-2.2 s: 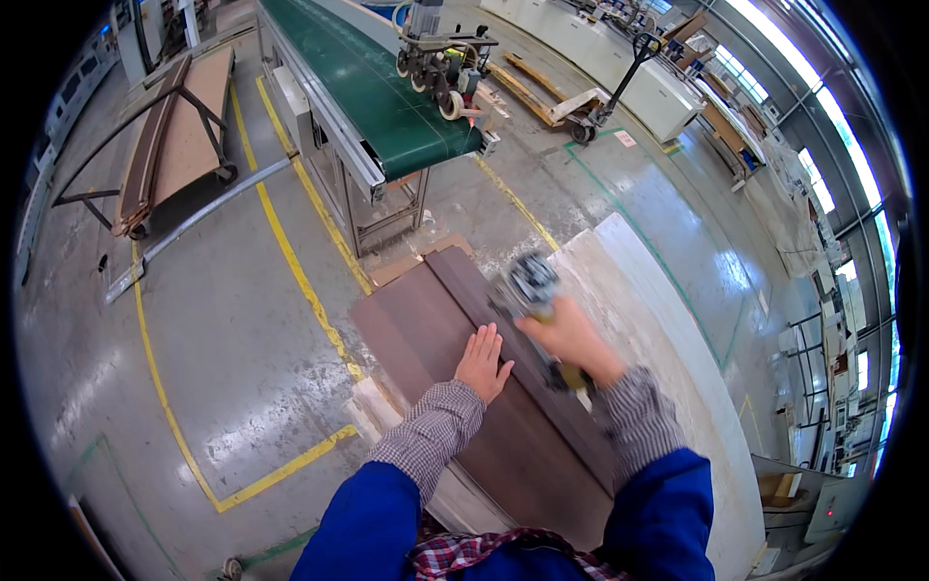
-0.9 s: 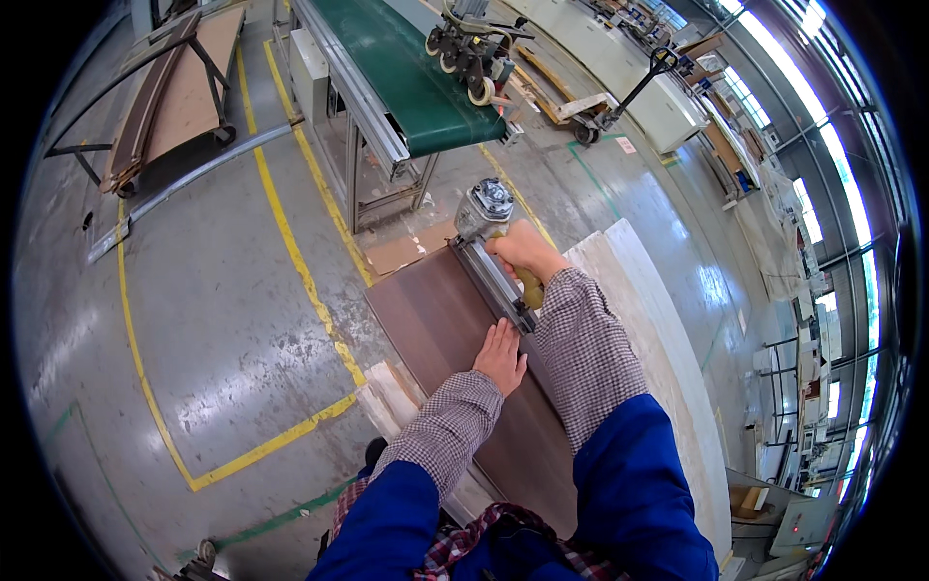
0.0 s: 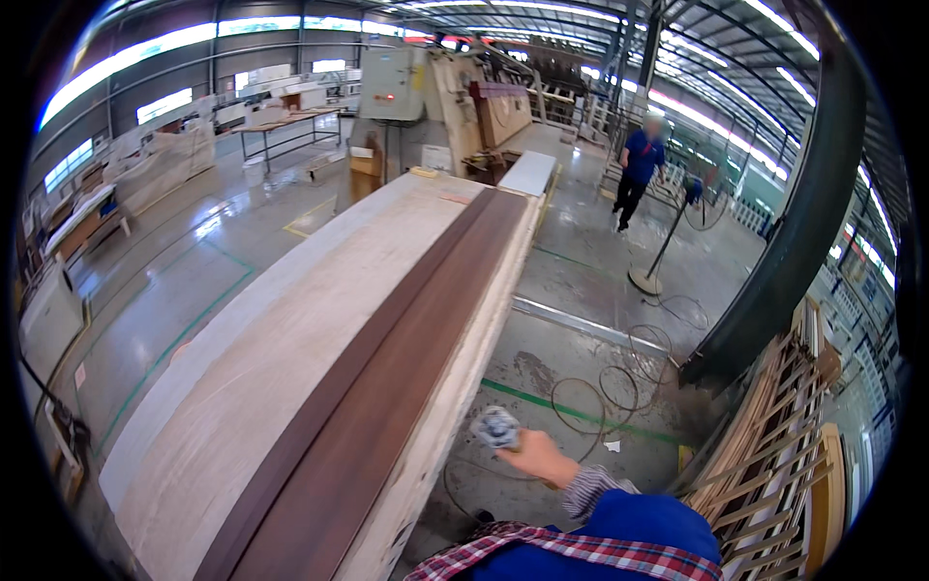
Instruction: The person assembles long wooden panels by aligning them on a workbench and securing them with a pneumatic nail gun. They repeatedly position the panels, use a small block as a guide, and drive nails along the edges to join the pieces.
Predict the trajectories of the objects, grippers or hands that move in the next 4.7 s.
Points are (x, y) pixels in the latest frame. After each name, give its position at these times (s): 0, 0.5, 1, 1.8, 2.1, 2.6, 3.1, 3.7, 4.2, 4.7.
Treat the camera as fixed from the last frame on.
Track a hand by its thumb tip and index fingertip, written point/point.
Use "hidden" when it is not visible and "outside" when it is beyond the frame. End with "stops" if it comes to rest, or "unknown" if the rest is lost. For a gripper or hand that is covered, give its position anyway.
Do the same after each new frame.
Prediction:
pneumatic nail gun: (508, 439) (603, 388) (598, 285) (473, 164) (462, 181) (468, 170) stops
long brown panel with white back: (380, 356) (380, 356) (380, 356) (380, 356) (380, 356) (391, 319) (403, 286) (409, 238) (424, 255) (434, 295)
left hand: outside (395, 394)/(370, 378) (476, 278)/(460, 266) (478, 262)/(463, 256) unknown
right hand: (499, 453)/(509, 440) (585, 423)/(593, 421) (603, 310)/(607, 303) (462, 189)/(453, 187) (447, 205)/(438, 198) (435, 245)/(437, 245) (456, 227)/(448, 228) (464, 197)/(457, 188) (499, 194)/(492, 184) (531, 236)/(512, 231)

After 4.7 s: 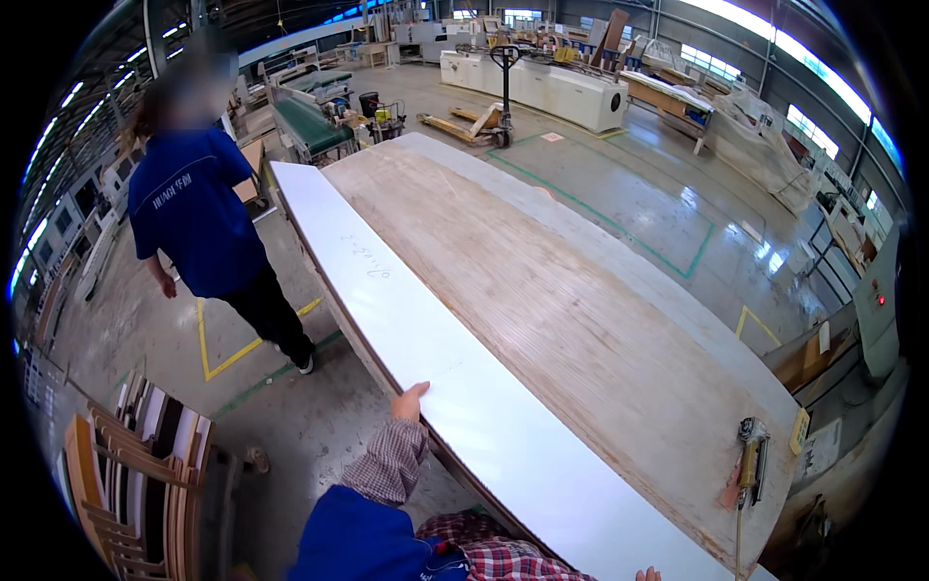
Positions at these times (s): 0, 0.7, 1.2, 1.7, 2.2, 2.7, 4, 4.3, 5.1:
pneumatic nail gun: (752, 458) (752, 458) (752, 458) (752, 458) (752, 458) (774, 400) (411, 469) (315, 370) (243, 214)
long brown panel with white back: (428, 356) (445, 337) (471, 458) (497, 457) (491, 478) (423, 363) stops
small reddish guide block: (730, 491) (730, 491) (730, 491) (730, 491) (730, 491) (720, 445) (313, 458) (263, 429) (222, 240)
left hand: (426, 380)/(424, 385) (449, 382)/(441, 398) (377, 408)/(387, 407) (563, 443)/(558, 419) (562, 448)/(548, 440) (675, 465)/(672, 452) (366, 485)/(370, 456) (310, 457)/(315, 445) (232, 274)/(236, 267)
right hand: outside/(639, 574) (616, 574)/(634, 549) (590, 568)/(588, 547) (695, 534)/(711, 524) (720, 564)/(731, 569) (707, 436)/(724, 421) (520, 458)/(528, 449) (435, 393)/(447, 397) (292, 263)/(296, 269)

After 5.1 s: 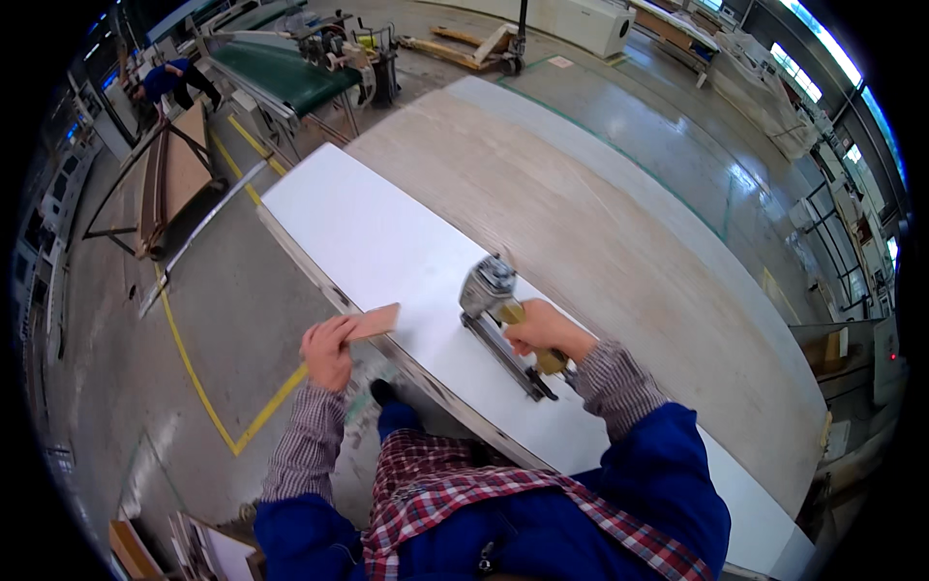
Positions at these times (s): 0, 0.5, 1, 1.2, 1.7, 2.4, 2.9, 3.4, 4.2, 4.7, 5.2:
pneumatic nail gun: (508, 320) (447, 301) (430, 280) (433, 277) (405, 283) (424, 300) (435, 304) (490, 352) (581, 419) (632, 456) (671, 479)
small reddish guide block: (366, 324) (326, 257) (366, 310) (400, 316) (387, 312) (409, 330) (422, 341) (474, 381) (560, 441) (609, 474) (649, 497)
left hand: (349, 336)/(354, 321) (312, 262)/(327, 245) (364, 321)/(364, 306) (399, 328)/(394, 315) (391, 320)/(382, 310) (407, 341)/(395, 335) (395, 322)/(398, 314) (441, 361)/(443, 356) (531, 425)/(533, 420) (583, 462)/(587, 454) (629, 491)/(631, 485)
right hand: (506, 331)/(514, 342) (445, 317)/(454, 318) (434, 304)/(433, 304) (426, 292)/(434, 296) (401, 296)/(412, 301) (424, 317)/(431, 318) (434, 324)/(442, 326) (494, 373)/(500, 374) (591, 443)/(593, 441) (644, 480)/(644, 477) (681, 501)/(679, 496)

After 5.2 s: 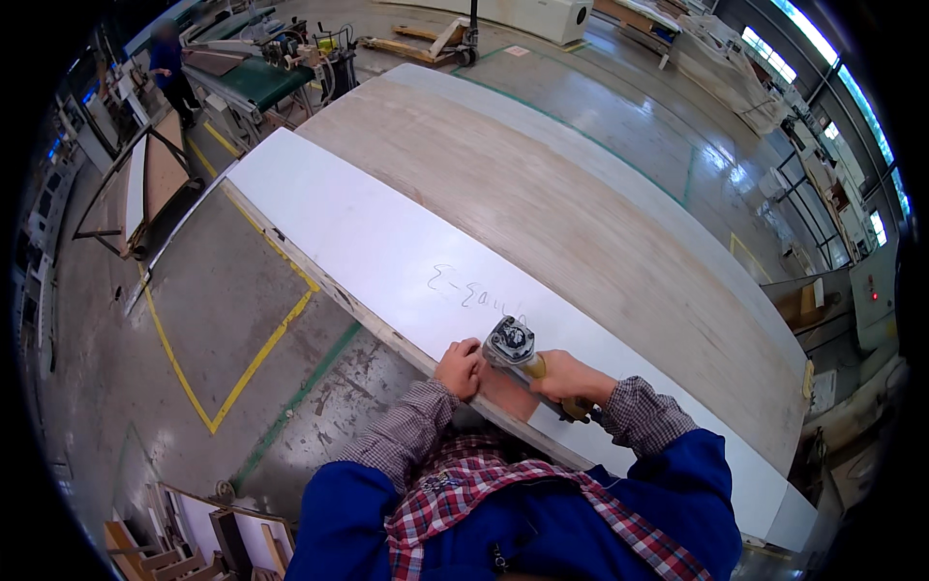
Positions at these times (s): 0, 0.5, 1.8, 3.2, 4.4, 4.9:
pneumatic nail gun: (528, 362) (597, 410) (717, 487) (760, 520) (794, 494) (789, 513)
small reddish guide block: (505, 391) (599, 452) (722, 508) (766, 533) outside outside
left hand: (472, 374)/(473, 366) (536, 416)/(537, 410) (668, 499)/(670, 494) (725, 531)/(729, 526) (755, 538)/(764, 531) (737, 560)/(731, 558)
right hand: (534, 385)/(535, 381) (602, 430)/(601, 424) (718, 503)/(715, 493) (760, 532)/(758, 524) (792, 503)/(792, 506) (794, 500)/(794, 501)

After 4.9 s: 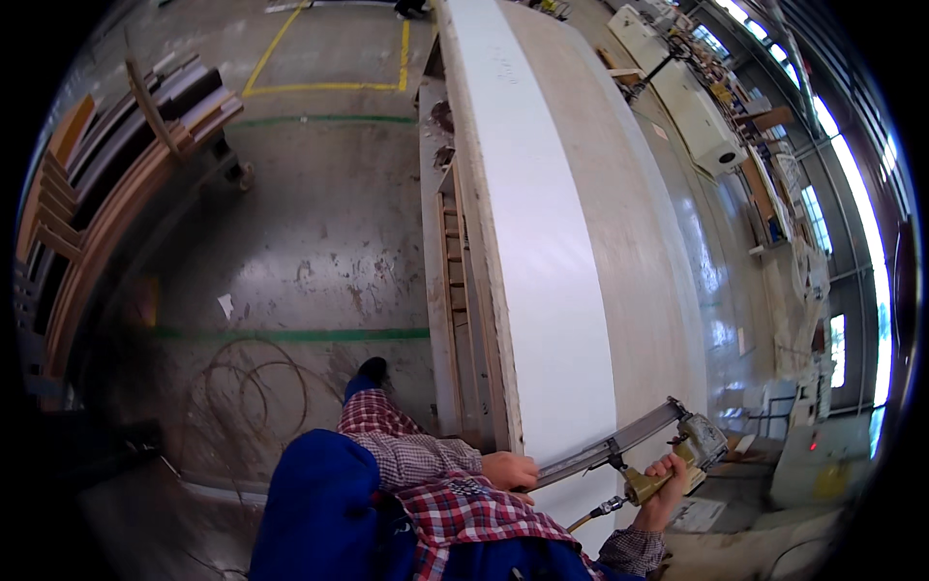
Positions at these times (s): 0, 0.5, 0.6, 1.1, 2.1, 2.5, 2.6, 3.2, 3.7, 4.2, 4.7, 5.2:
pneumatic nail gun: (663, 458) (634, 435) (631, 439) (622, 416) (622, 406) (613, 362) (626, 359) (719, 455) (674, 491) (645, 499) (631, 502) (629, 530)
silver strip of nails: hidden hidden hidden hidden hidden (456, 226) (504, 230) (713, 380) (686, 430) (658, 445) hidden hidden
left hand: (533, 502)/(525, 489) (490, 277)/(485, 278) (487, 268)/(482, 269) (480, 269)/(475, 270) (458, 275)/(459, 278) (441, 229)/(445, 229) (487, 229)/(490, 233) (708, 375)/(708, 367) (666, 430)/(672, 423) (650, 445)/(648, 427) (652, 419)/(620, 411) (644, 362)/(649, 374)
right hand: (675, 456)/(673, 461) (621, 450)/(620, 455) (618, 455)/(616, 465) (616, 452)/(615, 458) (609, 417)/(610, 420) (603, 361)/(609, 362) (614, 357)/(619, 358) (700, 465)/(717, 433) (660, 492)/(675, 467) (645, 501)/(655, 478) (630, 507)/(639, 485) (621, 536)/(623, 523)

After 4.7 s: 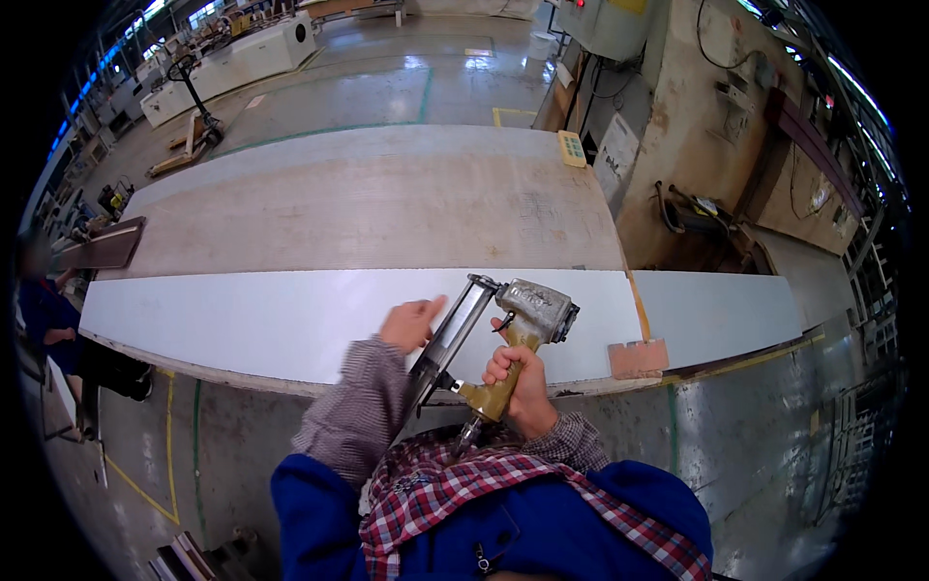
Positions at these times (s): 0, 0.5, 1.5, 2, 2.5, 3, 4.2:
pneumatic nail gun: (507, 341) (540, 349) (667, 320) (585, 325) (622, 326) (666, 323) (587, 230)
small reddish guide block: (637, 357) (637, 357) (628, 365) (561, 368) (593, 372) (629, 367) (594, 317)
left hand: (440, 302)/(430, 312) (379, 337)/(393, 319) (597, 406)/(596, 385) (531, 394)/(526, 379) (556, 394)/(552, 378) (591, 392)/(589, 382) (567, 322)/(564, 318)
right hand: (508, 351)/(497, 323) (531, 365)/(521, 358) (666, 357)/(659, 350) (587, 362)/(578, 354) (622, 362)/(614, 354) (664, 359)/(654, 351) (573, 255)/(575, 228)

